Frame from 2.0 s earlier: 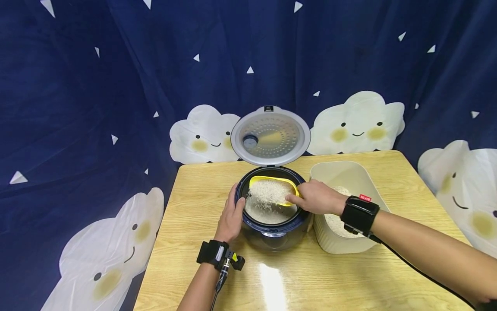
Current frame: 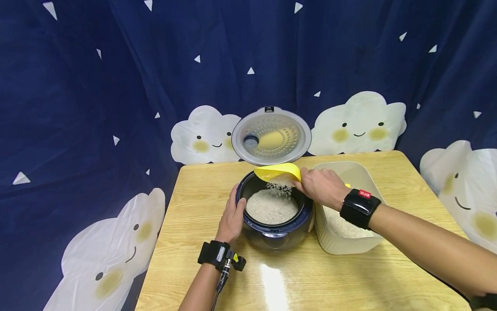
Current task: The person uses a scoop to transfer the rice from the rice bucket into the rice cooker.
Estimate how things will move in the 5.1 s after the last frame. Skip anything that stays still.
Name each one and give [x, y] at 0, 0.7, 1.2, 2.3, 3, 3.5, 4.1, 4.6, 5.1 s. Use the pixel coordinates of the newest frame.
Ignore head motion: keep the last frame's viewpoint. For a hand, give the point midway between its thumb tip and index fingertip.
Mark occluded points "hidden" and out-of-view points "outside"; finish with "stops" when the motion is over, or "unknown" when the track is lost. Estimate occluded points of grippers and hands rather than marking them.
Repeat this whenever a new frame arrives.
yellow plastic scoop: [287, 171] [290, 168] [294, 174] [345, 173] [350, 180] [341, 180] [339, 185] [341, 188] [349, 207]
right hand: [304, 182] [308, 177] [313, 180] [362, 182] [368, 188] [360, 184] [359, 185] [360, 192] [365, 201]

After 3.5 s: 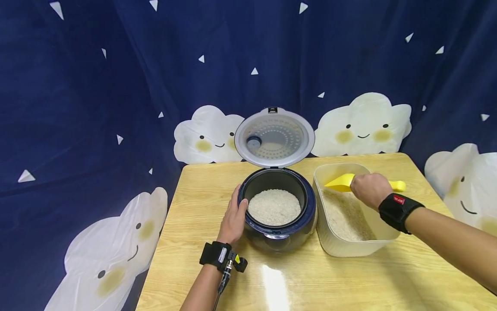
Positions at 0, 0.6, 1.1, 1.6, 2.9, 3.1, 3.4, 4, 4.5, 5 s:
yellow plastic scoop: [345, 182] [343, 187] [344, 190] [352, 210] [363, 224] [362, 224] [361, 227] [360, 229] [354, 228] [354, 229]
right hand: [363, 186] [363, 187] [363, 194] [369, 203] [374, 219] [374, 221] [373, 224] [372, 226] [367, 231] [367, 231]

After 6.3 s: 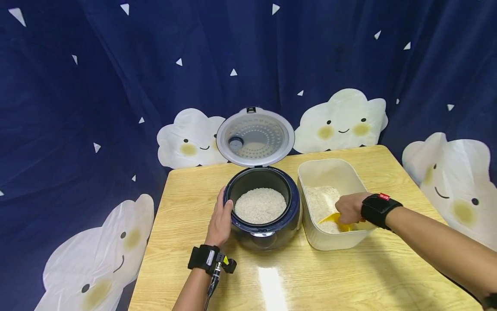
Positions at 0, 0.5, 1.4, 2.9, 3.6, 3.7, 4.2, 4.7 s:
yellow plastic scoop: [339, 220] [336, 218] [339, 215] [346, 217] [351, 215] [351, 214] [352, 211] [354, 206]
right hand: [350, 222] [350, 221] [353, 218] [365, 219] [368, 219] [369, 219] [373, 217] [376, 215]

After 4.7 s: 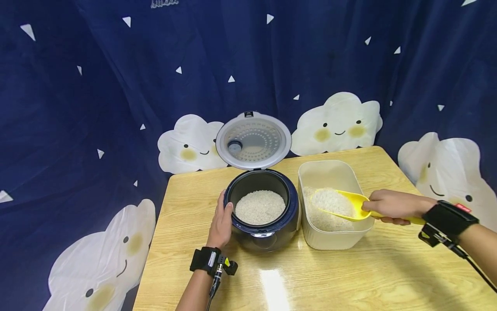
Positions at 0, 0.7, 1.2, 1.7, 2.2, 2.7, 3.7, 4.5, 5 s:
yellow plastic scoop: [350, 205] [333, 200] [316, 197] [308, 200] [305, 200] [291, 196] [271, 199] [270, 196] [270, 190]
right hand: [371, 213] [355, 208] [340, 206] [332, 207] [327, 210] [313, 204] [292, 199] [289, 197] [290, 193]

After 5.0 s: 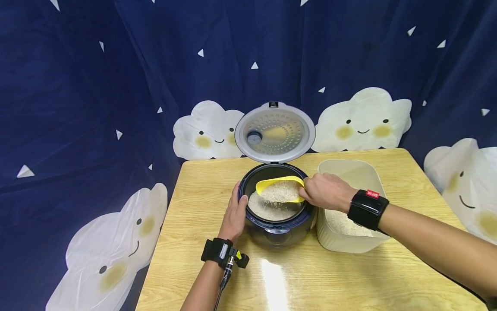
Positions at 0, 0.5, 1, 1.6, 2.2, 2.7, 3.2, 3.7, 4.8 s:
yellow plastic scoop: [288, 187] [285, 179] [283, 172] [285, 167] [288, 171] [291, 172] [298, 177] [325, 170] [353, 181]
right hand: [309, 192] [305, 187] [303, 178] [305, 171] [309, 174] [310, 179] [317, 188] [343, 183] [372, 190]

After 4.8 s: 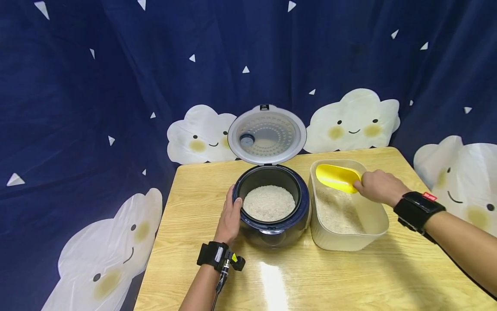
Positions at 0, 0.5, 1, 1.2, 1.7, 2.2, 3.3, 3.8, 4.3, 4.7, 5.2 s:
yellow plastic scoop: [345, 180] [337, 184] [331, 184] [328, 187] [330, 191] [330, 192] [329, 193] [330, 196] [331, 201] [334, 207] [336, 212]
right hand: [363, 188] [352, 192] [346, 189] [343, 190] [344, 196] [345, 196] [343, 195] [344, 197] [344, 200] [345, 205] [346, 211]

